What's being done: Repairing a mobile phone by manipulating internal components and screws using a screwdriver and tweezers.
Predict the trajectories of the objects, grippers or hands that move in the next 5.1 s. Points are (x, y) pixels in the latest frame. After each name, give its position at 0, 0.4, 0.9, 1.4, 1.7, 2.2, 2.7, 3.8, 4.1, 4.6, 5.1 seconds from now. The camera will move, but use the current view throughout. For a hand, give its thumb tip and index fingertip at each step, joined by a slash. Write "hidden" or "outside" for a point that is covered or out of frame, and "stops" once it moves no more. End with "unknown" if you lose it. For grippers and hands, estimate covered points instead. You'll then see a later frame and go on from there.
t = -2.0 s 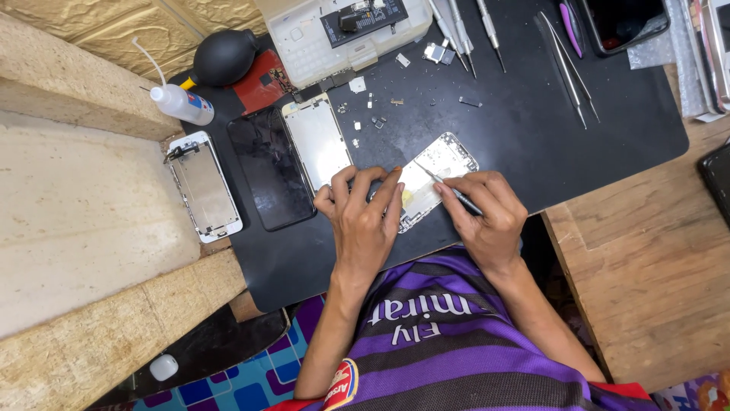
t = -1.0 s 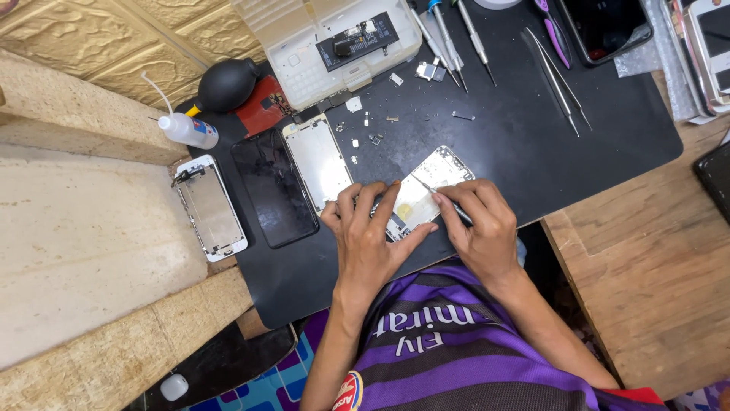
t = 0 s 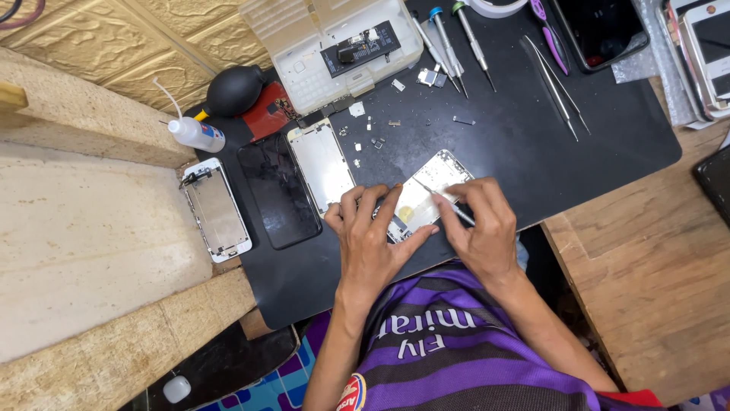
silver screwdriver with red cap: (449, 204) (451, 205) (453, 207) (452, 206) (450, 207) (621, 174) (506, 57) (488, 83) stops
left hand: (435, 226)/(404, 188) (435, 226)/(404, 188) (437, 226)/(405, 189) (434, 227)/(404, 188) (435, 227)/(402, 190) (439, 231)/(409, 188) (428, 234)/(396, 213) (402, 239)/(377, 209) (403, 242)/(371, 208) (400, 243)/(380, 221) (398, 243)/(378, 216)
right hand: (436, 196)/(448, 195) (440, 191)/(450, 200) (439, 193)/(450, 201) (433, 197)/(448, 198) (433, 197)/(447, 200) (617, 179)/(626, 161) (520, 83)/(501, 70) (447, 217)/(434, 169) (448, 214)/(436, 168) (444, 214)/(433, 173) (441, 214)/(432, 171)

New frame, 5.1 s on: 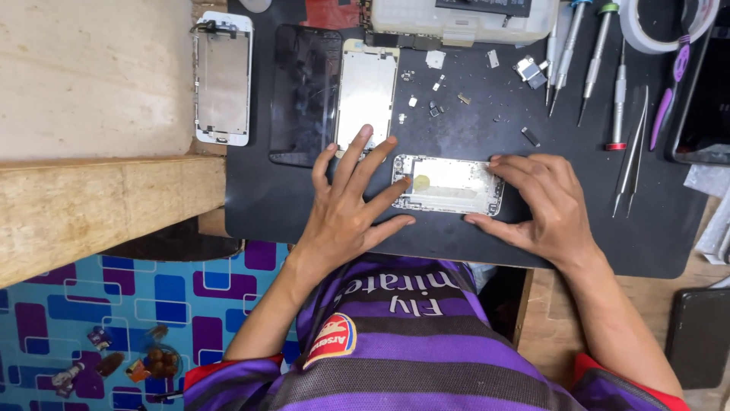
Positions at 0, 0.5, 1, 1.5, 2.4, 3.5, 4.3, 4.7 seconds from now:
silver phone rear housing: (447, 185) (449, 190) (449, 190) (448, 191) (448, 191) (456, 191) (455, 200) (461, 200)
left hand: (415, 219)/(409, 181) (422, 228)/(418, 183) (423, 228)/(418, 186) (419, 226)/(408, 186) (523, 345)/(546, 356) (447, 215)/(441, 162) (446, 226)/(443, 175) (451, 229)/(446, 179)
right hand: (470, 212)/(493, 165) (475, 222)/(495, 183) (483, 219)/(494, 189) (489, 224)/(505, 183) (530, 171)/(545, 157) (487, 224)/(512, 158) unknown

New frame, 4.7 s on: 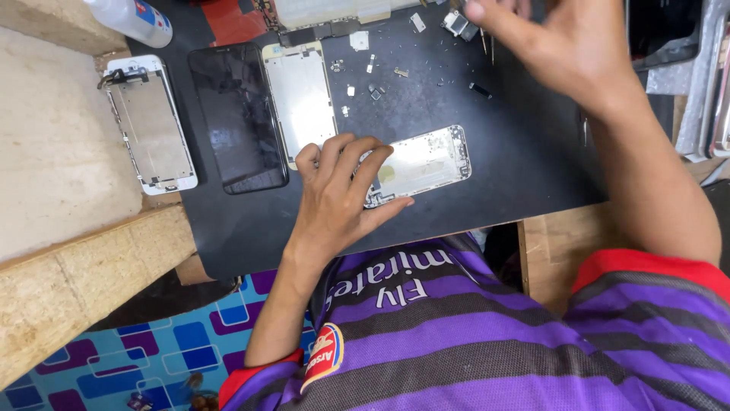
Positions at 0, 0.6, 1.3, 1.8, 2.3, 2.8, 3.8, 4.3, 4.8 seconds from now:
black flex cable assembly with metal connector: hidden (506, 125) (482, 143) (447, 115) (407, 120) (400, 118) stops
left hand: (413, 197)/(390, 149) (406, 207)/(379, 163) (392, 212)/(378, 167) (407, 224)/(389, 184) (389, 164)/(384, 135) (383, 156)/(390, 137) (382, 151)/(386, 136) (382, 151)/(387, 134) (374, 139)/(386, 136)
right hand: (473, 7)/(493, 3) (524, 150)/(533, 131) (502, 163)/(505, 137) (470, 138)/(473, 115) (434, 118)/(423, 112) (426, 117)/(414, 111) (425, 119)/(423, 108) (422, 119)/(425, 107) (417, 117)/(425, 114)

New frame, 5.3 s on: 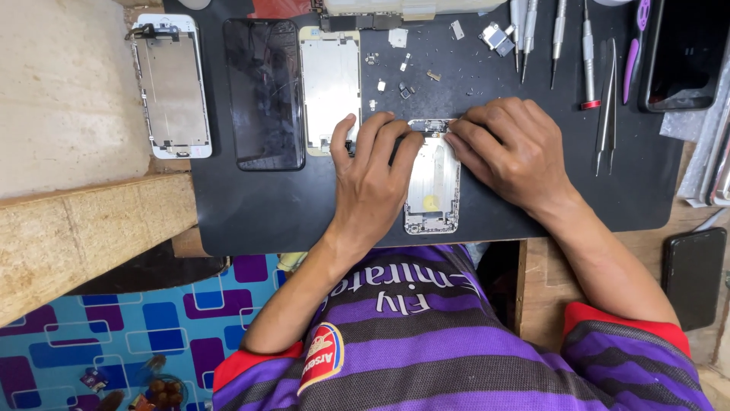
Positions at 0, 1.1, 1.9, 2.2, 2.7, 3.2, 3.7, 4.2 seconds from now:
right hand: (453, 130)/(457, 126) (457, 125)/(460, 127) (456, 127)/(461, 126) (453, 126)/(454, 128) (454, 132)/(447, 127) (440, 132)/(428, 124) (454, 134)/(453, 113) (457, 133)/(462, 130)

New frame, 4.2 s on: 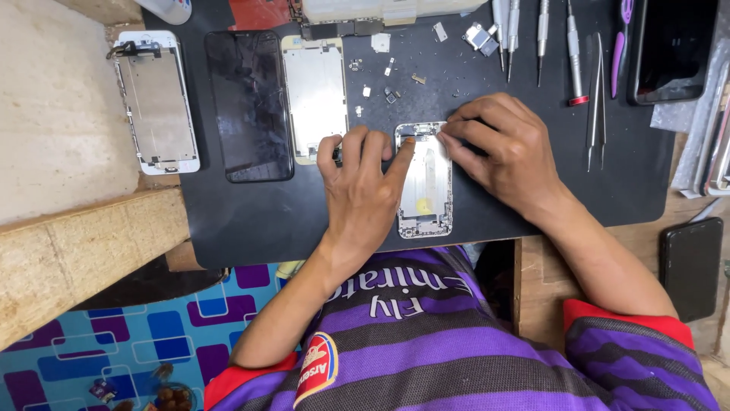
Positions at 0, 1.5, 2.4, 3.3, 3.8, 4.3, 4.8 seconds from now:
black flex cable assembly with metal connector: (421, 132) (419, 127) (426, 131) (413, 130) (419, 139) (419, 144) (412, 155)
left hand: (397, 156)/(408, 138) (394, 152)/(409, 147) (436, 175)/(408, 141) (430, 194)/(403, 154) (435, 179)/(411, 140) (436, 179)/(410, 137) (416, 184)/(416, 147)
right hand: (443, 135)/(447, 132) (435, 131)/(407, 127) (471, 146)/(447, 139) (473, 139)/(454, 133) (464, 142)/(445, 134) (460, 144)/(443, 132) (462, 155)/(445, 132)

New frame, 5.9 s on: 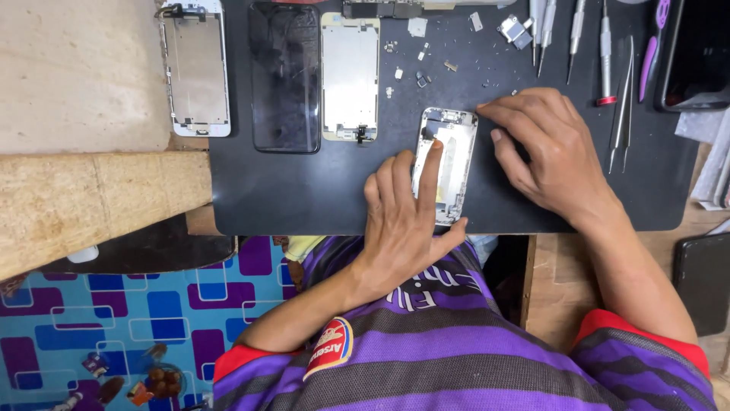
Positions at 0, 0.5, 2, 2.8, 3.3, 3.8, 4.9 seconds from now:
tiny silver metal bracket: (389, 91) (389, 91) hidden (423, 133) (432, 141) (478, 135) hidden
left hand: (464, 220)/(434, 145) (411, 219)/(422, 150) (377, 184)/(387, 145) (416, 138)/(411, 138) (413, 187)/(386, 160) (402, 186)/(395, 164) (402, 178)/(393, 154)
right hand: (498, 132)/(484, 111) (489, 114)/(481, 96) (395, 84)/(380, 74) (431, 141)/(427, 133) (445, 149)/(438, 136) (479, 140)/(485, 125) (411, 143)/(414, 132)

